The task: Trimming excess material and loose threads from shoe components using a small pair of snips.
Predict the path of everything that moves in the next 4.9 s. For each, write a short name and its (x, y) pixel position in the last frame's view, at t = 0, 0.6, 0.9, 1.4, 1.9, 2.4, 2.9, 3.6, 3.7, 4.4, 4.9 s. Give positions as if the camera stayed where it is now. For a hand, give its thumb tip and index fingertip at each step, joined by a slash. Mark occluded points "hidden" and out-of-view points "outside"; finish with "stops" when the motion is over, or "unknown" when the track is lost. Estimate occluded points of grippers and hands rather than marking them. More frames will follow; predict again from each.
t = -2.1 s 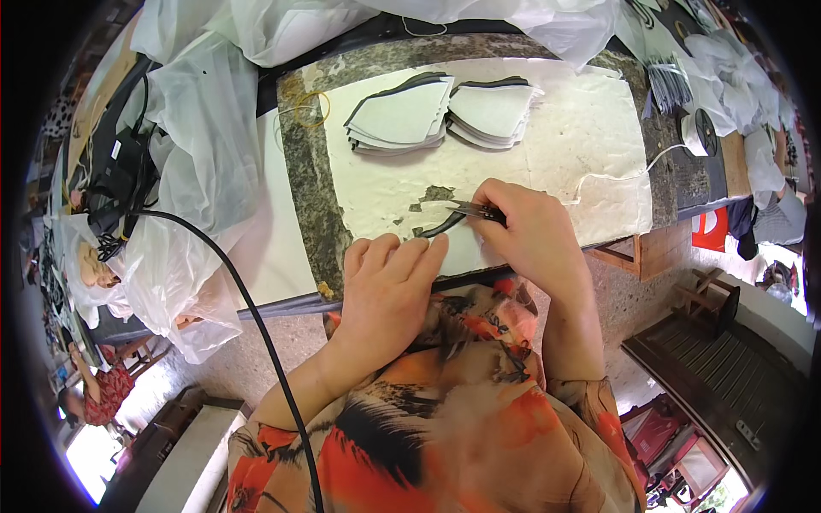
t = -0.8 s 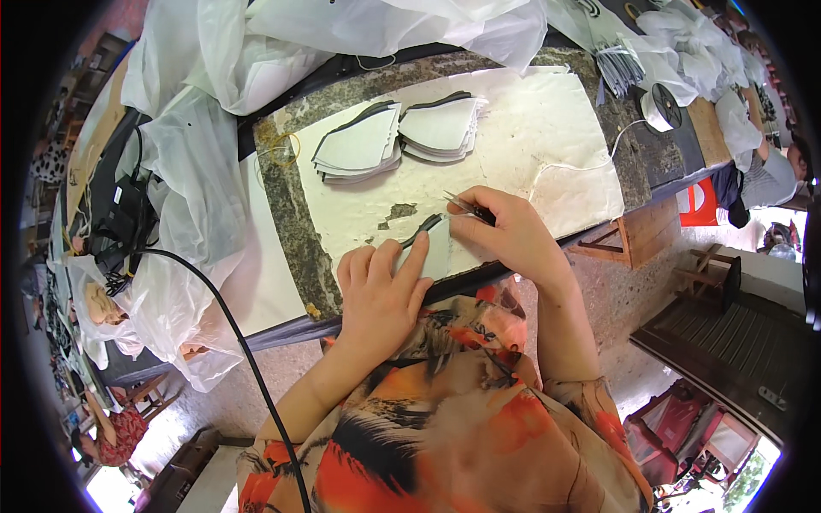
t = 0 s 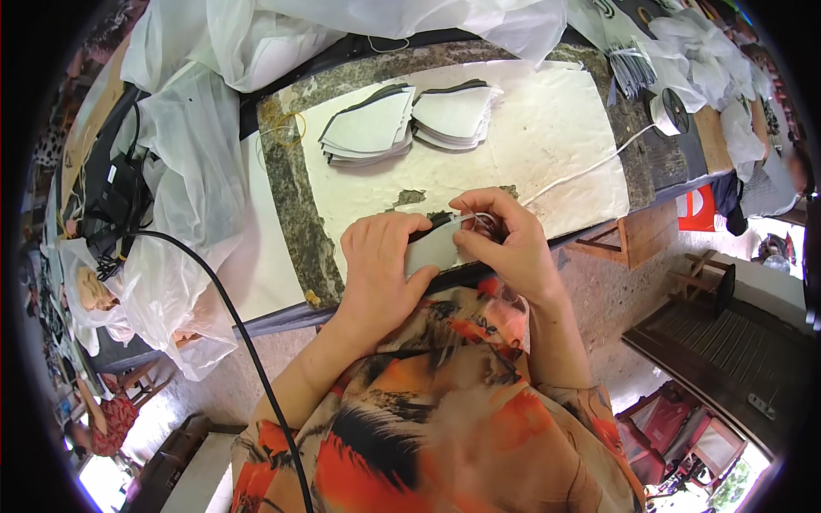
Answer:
small black thread snips: (488, 224) (479, 241) (470, 243) (504, 236) (459, 234) (455, 231) (452, 228) (443, 223) (446, 223) (476, 200) (550, 136)
grey shoe piece with black edge: (432, 249) (422, 266) (416, 267) (431, 260) (405, 287) (381, 288) (401, 288) (410, 285) (409, 283) (429, 274) (469, 192)
thin white tape strip: (571, 176) (563, 172) (561, 167) (567, 167) (563, 178) (550, 179) (578, 172) (565, 177) (565, 176) (622, 113) (622, 113)
left hand: (429, 270)/(426, 220) (429, 220)/(435, 235) (428, 220)/(429, 241) (401, 199)/(396, 200) (430, 272)/(411, 270) (404, 263)/(420, 249) (411, 258)/(425, 236) (419, 254)/(432, 230) (422, 250)/(434, 225) (429, 258)/(432, 214) (399, 234)/(413, 211)
right hand: (460, 236)/(453, 210) (458, 250)/(440, 223) (455, 252)/(436, 230) (470, 250)/(475, 235) (434, 266)/(426, 239) (474, 257)/(455, 243) (460, 235)/(449, 223) (450, 204)/(446, 253) (454, 203)/(447, 251) (447, 224)/(448, 231) (509, 147)/(509, 157)

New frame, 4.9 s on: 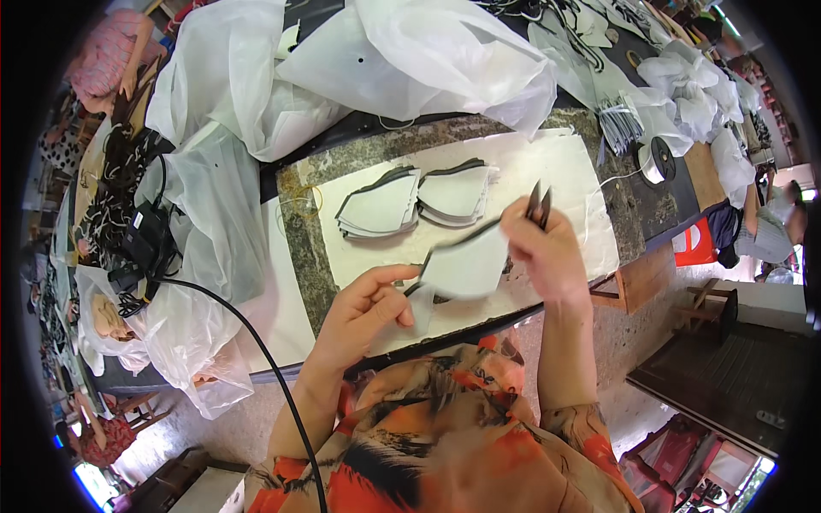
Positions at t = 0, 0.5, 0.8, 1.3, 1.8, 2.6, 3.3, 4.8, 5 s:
small black thread snips: (539, 208) (539, 178) (466, 328) (447, 343) (452, 340) (413, 296) (425, 286) (436, 260) (437, 262)
grey shoe piece with black edge: (467, 263) (454, 187) stops
thin white tape strip: (600, 186) (600, 186) (543, 247) (541, 258) (525, 267) (528, 268) (531, 272) (559, 250) (553, 254)
left hand: (405, 301)/(418, 279) (409, 332)/(402, 291) (421, 292)/(432, 268) (407, 336)/(406, 336) (395, 350)/(397, 331) (393, 348)/(397, 330) (396, 339)/(395, 311) (415, 325)/(415, 294) (415, 324)/(415, 293)
right hand: (502, 221)/(502, 229) (514, 173)/(517, 183) (454, 329)/(442, 326) (433, 349)/(424, 332) (422, 355)/(429, 350) (405, 302)/(416, 297) (417, 297)/(425, 288) (429, 272)/(439, 259) (430, 273)/(441, 263)

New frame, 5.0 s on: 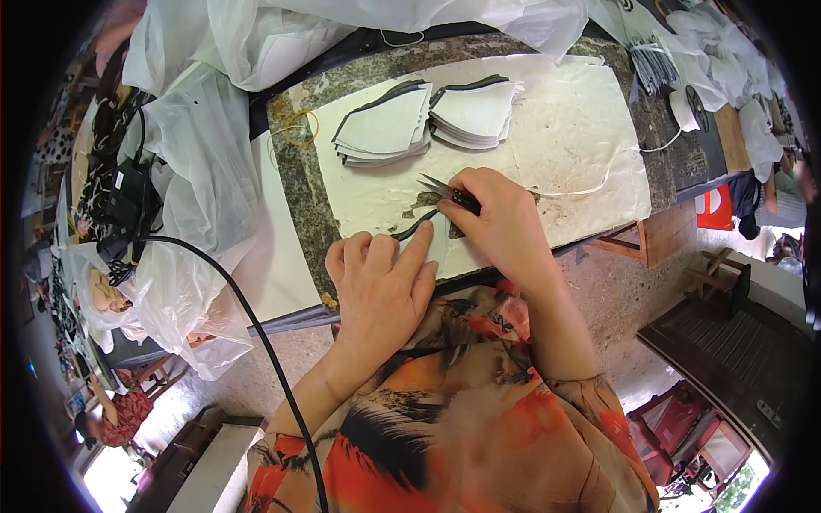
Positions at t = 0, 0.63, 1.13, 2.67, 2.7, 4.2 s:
small black thread snips: (454, 194) (474, 205) (476, 239) hidden hidden (487, 200)
grey shoe piece with black edge: (430, 244) (436, 247) (435, 251) (387, 272) (387, 274) (401, 282)
thin white tape strip: (597, 189) (594, 199) (591, 197) (586, 175) (587, 176) (598, 142)
left hand: (428, 265)/(428, 229) (430, 271)/(407, 231) (431, 272)/(416, 231) (399, 249)/(409, 233) (397, 250)/(410, 231) (403, 252)/(418, 226)
right hand: (445, 207)/(459, 195) (460, 222)/(459, 207) (464, 237)/(452, 221) (472, 245)/(451, 225) (471, 243)/(452, 222) (485, 196)/(467, 228)

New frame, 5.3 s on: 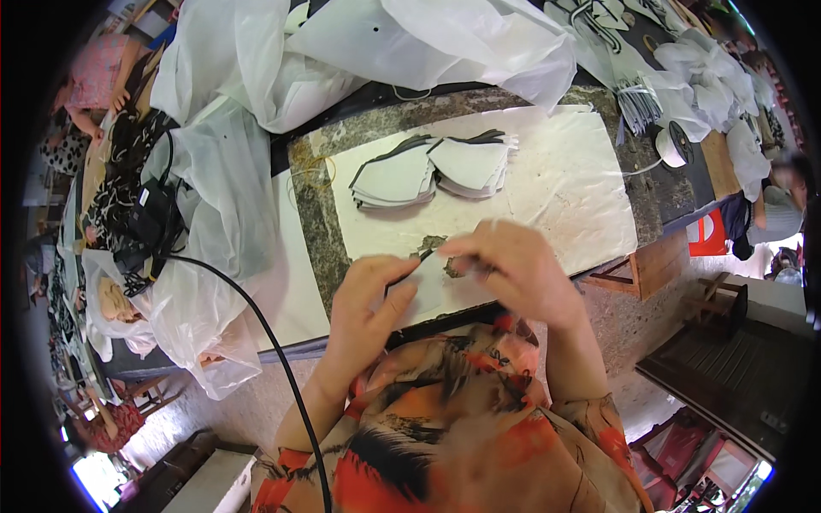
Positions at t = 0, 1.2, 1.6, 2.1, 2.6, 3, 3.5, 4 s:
small black thread snips: (475, 265) (431, 274) (434, 267) (436, 262) (447, 257) (446, 243) (455, 235) (478, 247)
grey shoe piece with black edge: (421, 283) (418, 295) (416, 299) (424, 296) (432, 293) (436, 287) (437, 285) (435, 298)
thin white tape strip: (577, 183) (569, 243) (572, 235) (574, 232) (577, 230) (578, 228) (592, 227) (595, 236)
left hand: (411, 292)/(412, 267) (418, 331)/(422, 310) (416, 326)/(420, 308) (418, 321)/(420, 308) (423, 315)/(420, 282) (427, 312)/(423, 281) (425, 310)/(429, 275) (419, 328)/(425, 297)
right hand: (463, 267)/(448, 250) (419, 285)/(428, 282) (430, 273)/(437, 269) (433, 270)/(441, 269) (442, 265)/(451, 257) (443, 251)/(455, 244) (453, 243)/(466, 236) (464, 260)/(475, 252)

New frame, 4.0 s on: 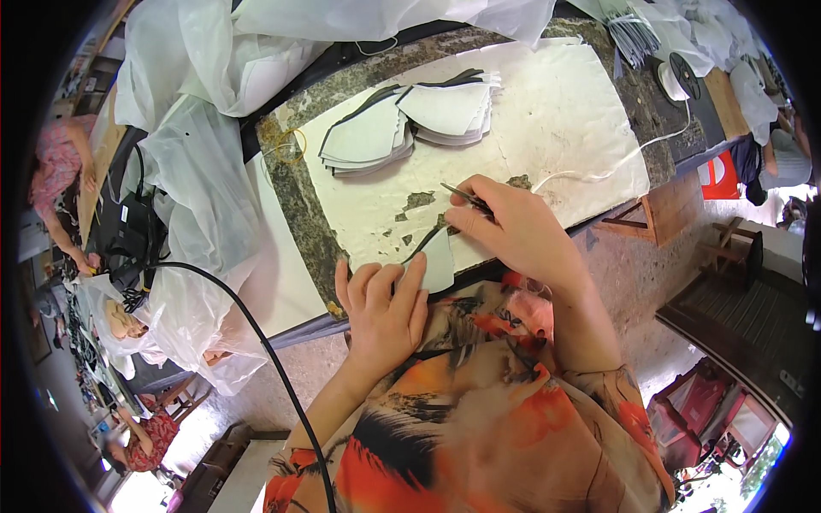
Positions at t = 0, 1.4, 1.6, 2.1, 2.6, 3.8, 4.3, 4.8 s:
small black thread snips: (471, 200) (433, 240) hidden hidden hidden (510, 138) (475, 163) (459, 176)
grey shoe piece with black edge: (432, 260) (396, 319) (380, 320) (395, 316) (401, 315) (427, 193) (450, 105) (450, 105)
stack of grey shoe pieces: (367, 133) (367, 133) (367, 133) (367, 133) (367, 133) (367, 133) (377, 132) (373, 185)
thin white tape strip: (600, 177) (572, 178) (570, 162) (571, 158) (567, 160) (604, 114) stops
left hand: (419, 295)/(421, 261) (414, 276)/(417, 280) (400, 274)/(413, 268) (403, 265)/(413, 257) (408, 262)/(418, 256) (394, 221)/(384, 195) (394, 170)/(359, 105) (388, 230)/(364, 155)
right hand: (455, 216)/(469, 206) (438, 259)/(416, 242) (454, 284)/(426, 275) (419, 240)/(427, 254) (417, 245)/(436, 274) (471, 144)/(472, 155) (462, 157)/(457, 140) (431, 180)/(429, 152)

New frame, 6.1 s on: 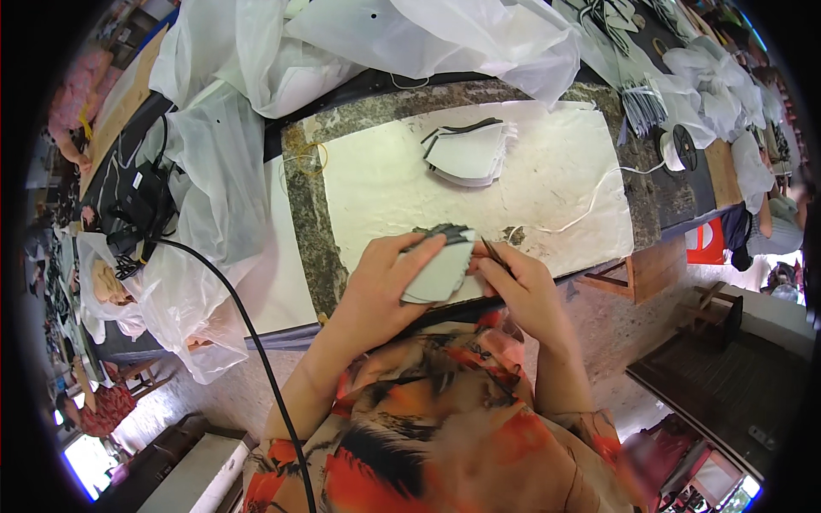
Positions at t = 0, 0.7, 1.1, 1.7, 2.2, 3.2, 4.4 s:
small black thread snips: (496, 258) (464, 341) (477, 316) (495, 278) (446, 260) (469, 263) (490, 232)
stack of grey shoe pieces: (439, 265) (437, 266) (437, 266) (438, 267) (422, 266) (434, 268) (438, 265)
thin white tape strip: (584, 214) (586, 237) (556, 233) (559, 240) (553, 214) (569, 222) (583, 210)
left hand: (431, 298)/(441, 236) (435, 317)/(431, 311) (420, 325)/(413, 321) (420, 308)/(420, 286) (420, 315)/(422, 288) (427, 305)/(422, 286) (422, 299)/(440, 262)
right hand: (483, 263)/(468, 249) (453, 346)/(435, 330) (446, 331)/(446, 312) (458, 290)/(460, 285) (429, 264)/(437, 260) (458, 264)/(464, 252) (480, 240)/(494, 234)

